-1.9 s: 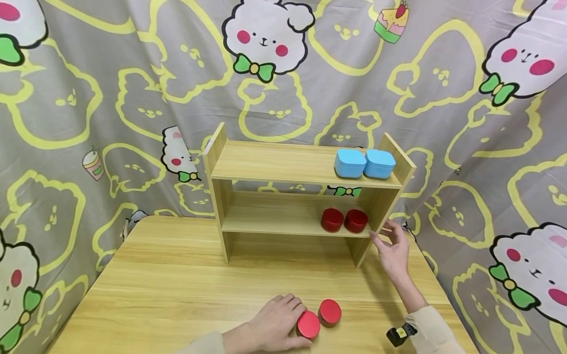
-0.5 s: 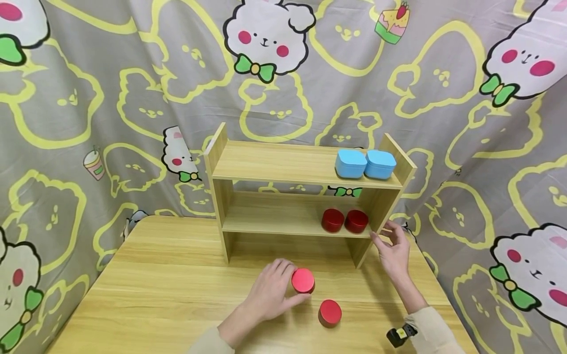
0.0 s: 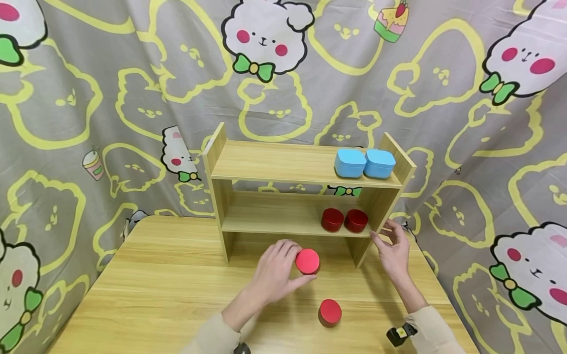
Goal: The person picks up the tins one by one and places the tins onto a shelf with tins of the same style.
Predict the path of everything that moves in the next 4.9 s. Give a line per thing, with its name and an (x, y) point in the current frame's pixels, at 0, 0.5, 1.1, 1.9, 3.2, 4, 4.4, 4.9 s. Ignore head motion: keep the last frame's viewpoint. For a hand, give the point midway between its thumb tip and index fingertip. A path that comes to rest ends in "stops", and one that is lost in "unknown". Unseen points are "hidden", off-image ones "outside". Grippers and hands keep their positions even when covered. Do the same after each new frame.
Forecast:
round red tin: (307, 262) (309, 244) (309, 232) (309, 224) (308, 218) stops
left hand: (309, 267) (311, 248) (310, 237) (310, 230) (308, 228) (317, 261) (326, 287) (331, 312)

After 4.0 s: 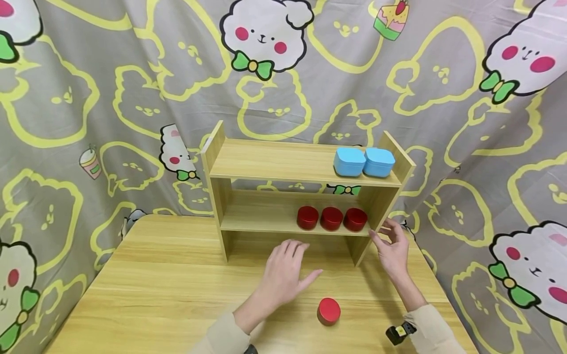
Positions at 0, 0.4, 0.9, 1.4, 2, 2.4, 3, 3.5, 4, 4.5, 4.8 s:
round red tin: (329, 312) (329, 312) (329, 312) (329, 311) (330, 311) (326, 309) (317, 297) (305, 287) (297, 266) (292, 251) (289, 243)
left hand: (316, 260) (325, 286) (330, 312) (331, 316) (330, 317) (326, 314) (317, 302) (306, 291) (298, 272) (292, 256) (290, 249)

